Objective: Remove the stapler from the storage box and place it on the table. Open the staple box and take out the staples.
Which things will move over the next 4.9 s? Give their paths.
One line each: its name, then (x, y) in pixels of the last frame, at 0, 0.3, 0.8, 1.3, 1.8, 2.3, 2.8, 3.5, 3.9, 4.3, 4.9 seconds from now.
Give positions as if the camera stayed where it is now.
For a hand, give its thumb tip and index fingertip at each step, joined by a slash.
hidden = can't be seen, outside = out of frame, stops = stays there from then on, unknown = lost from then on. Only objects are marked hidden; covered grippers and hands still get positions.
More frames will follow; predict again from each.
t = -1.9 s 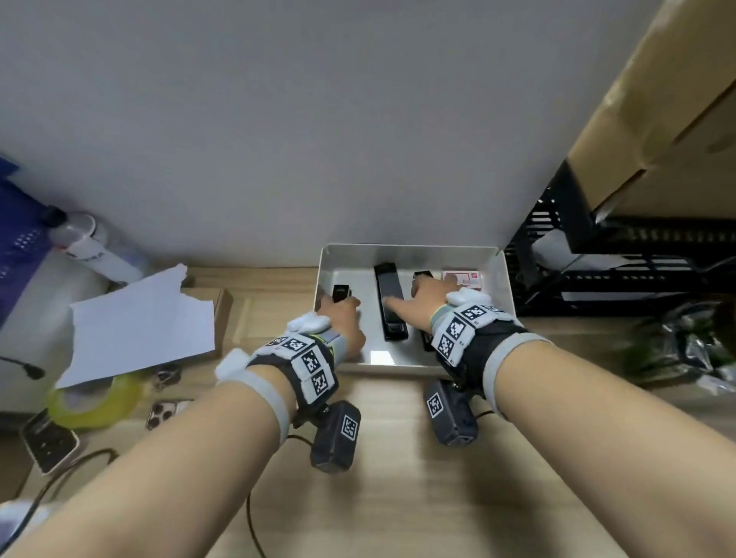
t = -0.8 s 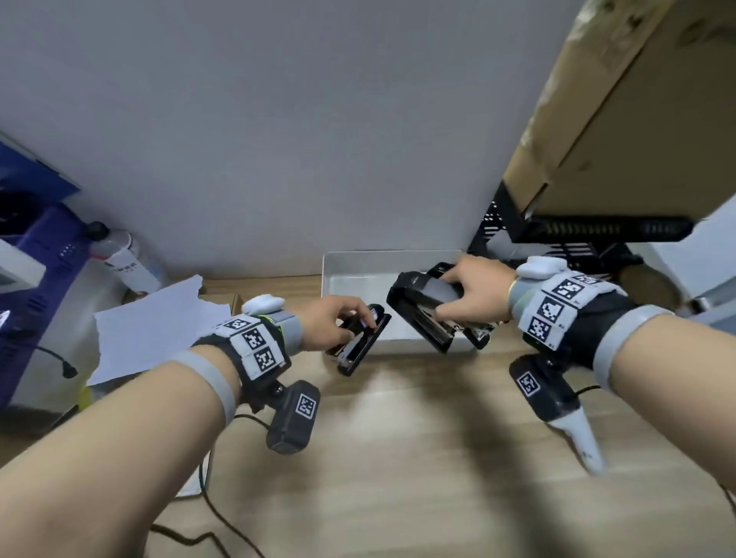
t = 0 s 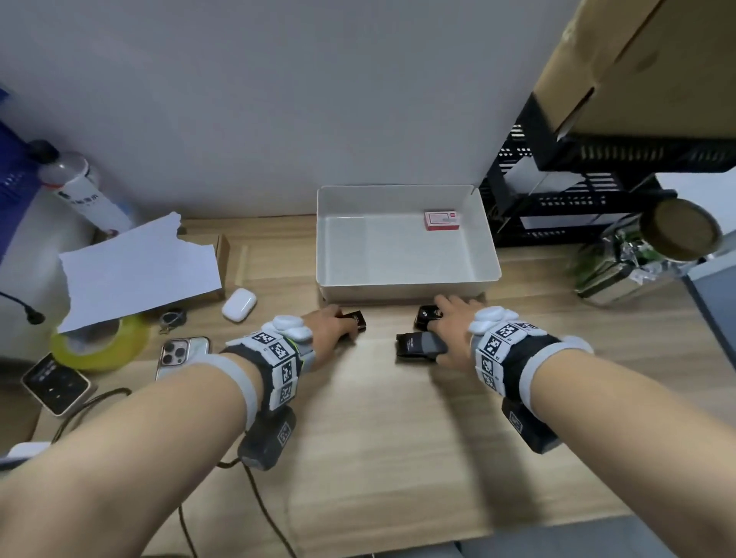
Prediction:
small black stapler: (354, 321) (354, 318) (346, 320) (340, 326) (337, 331) (347, 333) (368, 346) stops
large grey-topped stapler: (419, 345) (441, 346) (441, 346) (441, 346) (441, 346) (441, 346) (441, 346) (441, 346) (442, 351) (464, 343) (498, 335)
large black stapler: (429, 315) (438, 321) (462, 316) (462, 316) (462, 316) (462, 316) (462, 316) (486, 325) (486, 331) (502, 317) (503, 315)
red and white staple box: (442, 220) (442, 220) (433, 223) (419, 239) (347, 379) (350, 376) stops
left hand: (351, 342)/(356, 334) (340, 333)/(356, 331) (338, 339)/(347, 309) (327, 346)/(333, 320) (321, 352)/(320, 328) (336, 346)/(331, 328) (347, 363)/(321, 343) (350, 339)/(341, 320) (427, 360)/(424, 329) (452, 353)/(447, 335) (461, 318)/(450, 319)
right hand: (440, 356)/(440, 336) (422, 309)/(436, 308) (442, 234)/(444, 225) (419, 251)/(422, 233) (350, 388)/(346, 366) (369, 394)/(353, 368) (475, 328)/(465, 317) (482, 342)/(483, 305) (475, 355)/(481, 303) (501, 330)/(504, 307) (499, 308)/(485, 295)

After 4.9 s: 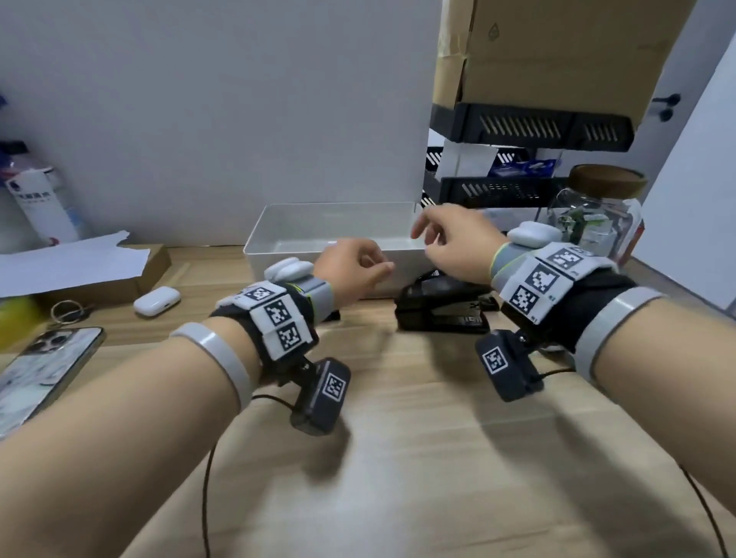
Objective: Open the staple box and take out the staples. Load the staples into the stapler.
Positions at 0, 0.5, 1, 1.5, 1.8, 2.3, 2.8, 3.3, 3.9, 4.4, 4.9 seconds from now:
small black stapler: (331, 315) (268, 310) (263, 316) (280, 319) (257, 320) stops
red and white staple box: (270, 366) (270, 366) (270, 366) (270, 366) (270, 366) (288, 345) (302, 343) (317, 345) (351, 341) (362, 345) (362, 345)
inner cardboard staple tray: hidden hidden hidden hidden hidden hidden (268, 345) (272, 351) (277, 351) (279, 359) (275, 362)
left hand: (395, 268)/(384, 273) (252, 327)/(257, 311) (251, 333)/(233, 322) (251, 335)/(234, 323) (256, 330)/(226, 351) (275, 372)/(275, 343) (268, 363)/(269, 339) (267, 365)/(268, 342) (258, 367)/(263, 343) (264, 356)/(265, 347) (264, 364)/(258, 353)
right hand: (434, 246)/(417, 237) (277, 314)/(267, 290) (296, 270)/(301, 249) (355, 310)/(363, 302) (301, 333)/(306, 326) (297, 353)/(302, 341) (304, 352)/(300, 334) (317, 355)/(312, 337) (349, 350)/(341, 330) (285, 343)/(279, 340) (287, 354)/(280, 344)

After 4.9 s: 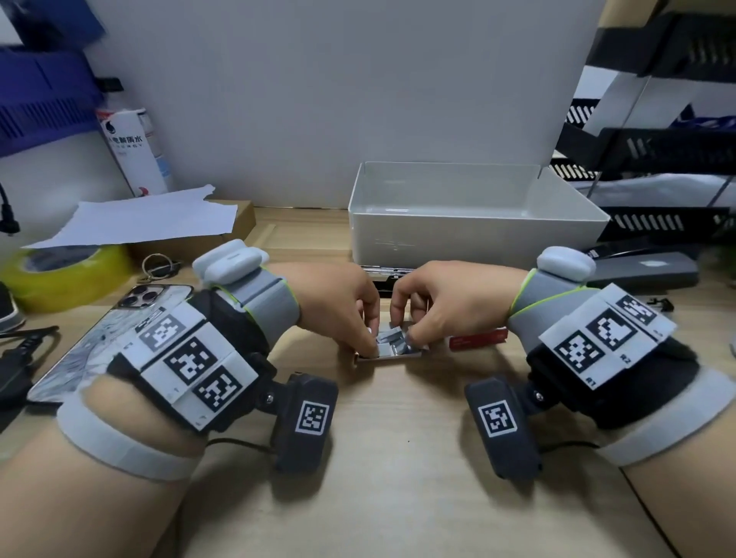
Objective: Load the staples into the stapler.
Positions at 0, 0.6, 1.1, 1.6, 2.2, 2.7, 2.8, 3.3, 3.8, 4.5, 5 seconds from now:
strip of staples: hidden (388, 326) (391, 261) (391, 263) (387, 260) (385, 260) (371, 264) (353, 265) (353, 264) (350, 266) hidden
short piece of staples: hidden hidden hidden hidden (372, 271) (334, 224) (329, 230) (329, 241) (333, 243) (333, 242) (343, 237)
left hand: (381, 348)/(372, 334) (377, 321)/(372, 320) (385, 267)/(390, 266) (383, 258)/(383, 256) (377, 259)/(389, 264) (332, 230)/(339, 227) (327, 237)/(333, 234) (329, 247)/(330, 241) (332, 250)/(333, 244) (333, 251)/(334, 243) (338, 253)/(342, 235)
right hand: (408, 339)/(398, 325) (401, 326)/(399, 316) (387, 274)/(393, 257) (395, 252)/(399, 253) (394, 258)/(391, 247) (387, 267)/(396, 261) (374, 269)/(384, 266) (362, 270)/(367, 266) (360, 270)/(365, 266) (354, 272)/(363, 266) (348, 246)/(342, 235)

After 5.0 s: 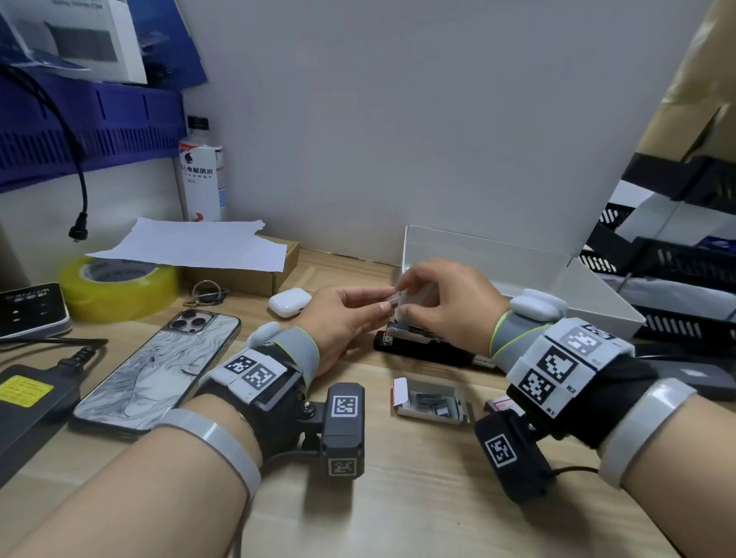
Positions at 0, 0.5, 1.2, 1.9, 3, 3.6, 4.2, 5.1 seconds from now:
small black stapler: (425, 347) (425, 347) (422, 345) (445, 350) stops
short piece of staples: (398, 297) (416, 313) (422, 331) hidden hidden hidden hidden hidden
left hand: (389, 311)/(395, 294) (397, 317)/(398, 301) (397, 328)/(403, 314) (396, 329)/(404, 315) (423, 408)/(428, 392) (420, 403)/(422, 390) (406, 396)/(418, 387) (406, 396)/(407, 385)
right hand: (403, 307)/(398, 296) (417, 314)/(429, 313) (435, 329)/(431, 333) (480, 335)/(454, 341) (450, 409)/(451, 404) (461, 388)/(457, 387) (456, 393)/(446, 390) (438, 400)/(439, 396)

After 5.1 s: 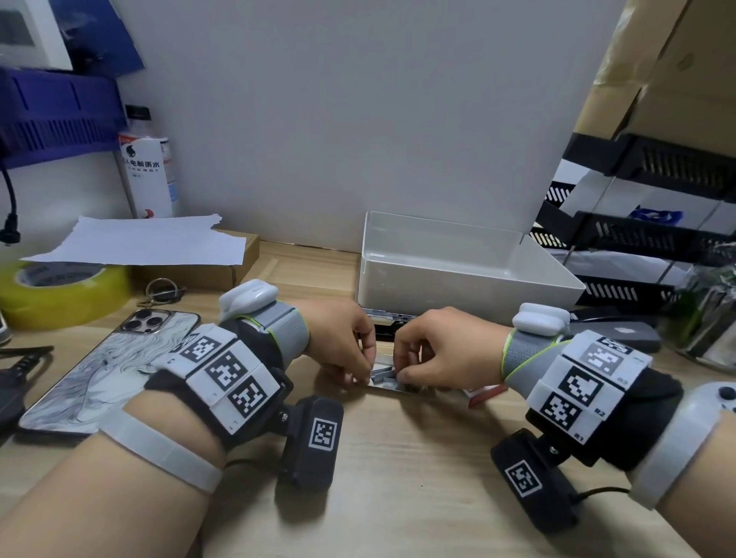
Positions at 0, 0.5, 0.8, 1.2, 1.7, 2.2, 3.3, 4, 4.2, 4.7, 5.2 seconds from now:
small black stapler: (389, 323) (389, 323) (389, 323) (389, 323) (384, 327) (385, 329) (424, 330) (387, 332) (382, 332) (373, 328) (356, 269)
small strip of staples: hidden (388, 298) (390, 274) (397, 313) (385, 315) (384, 315) hidden hidden hidden hidden hidden
left hand: (371, 375)/(372, 366) (395, 290)/(396, 291) (392, 270)/(395, 275) (373, 281)/(362, 289) (371, 312)/(371, 311) (371, 314)/(371, 311) (378, 326)/(378, 317) (335, 294)/(347, 286) (336, 287)/(346, 285) (368, 297)/(372, 290) (339, 258)/(351, 264)
right hand: (400, 376)/(402, 373) (393, 305)/(400, 290) (393, 280)/(399, 274) (403, 311)/(400, 311) (402, 316)/(398, 315) (399, 320)/(394, 318) (502, 318)/(481, 307) (368, 316)/(365, 302) (366, 322)/(361, 307) (372, 345)/(362, 316) (362, 269)/(377, 232)

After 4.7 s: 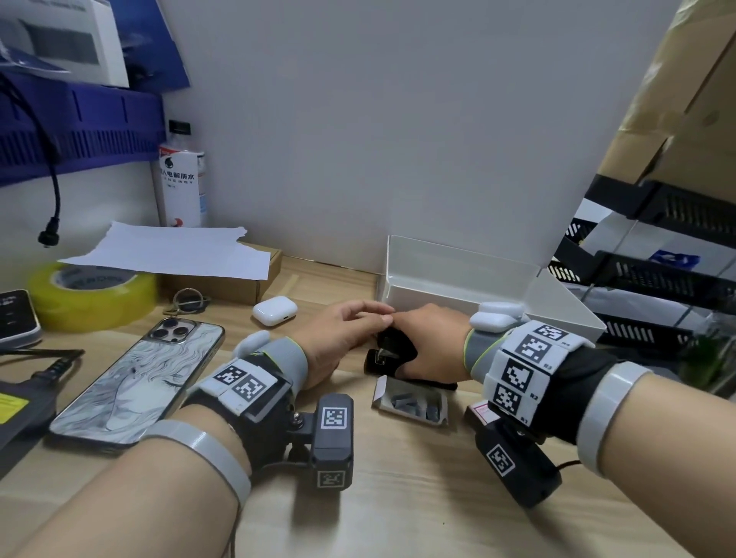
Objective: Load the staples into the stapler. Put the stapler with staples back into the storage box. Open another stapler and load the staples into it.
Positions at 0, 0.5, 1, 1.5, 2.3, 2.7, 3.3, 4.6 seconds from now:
small black stapler: (397, 354) (385, 295) (378, 247) (424, 240) (400, 275) stops
large grey-topped stapler: (597, 396) (597, 396) (597, 396) (597, 396) (597, 396) (597, 396) (530, 368) (420, 364)
left hand: (393, 323)/(395, 315) (367, 283)/(376, 288) (371, 289)/(356, 256) (331, 279)/(342, 275) (324, 272)/(334, 282) (390, 322)/(401, 327) (510, 375)/(501, 328) (399, 354)/(373, 373)
right hand: (393, 371)/(383, 340) (391, 296)/(408, 261) (345, 250)/(366, 257) (408, 246)/(418, 249) (405, 265)/(418, 268) (576, 357)/(576, 356) (568, 368)/(538, 340) (503, 395)/(495, 373)

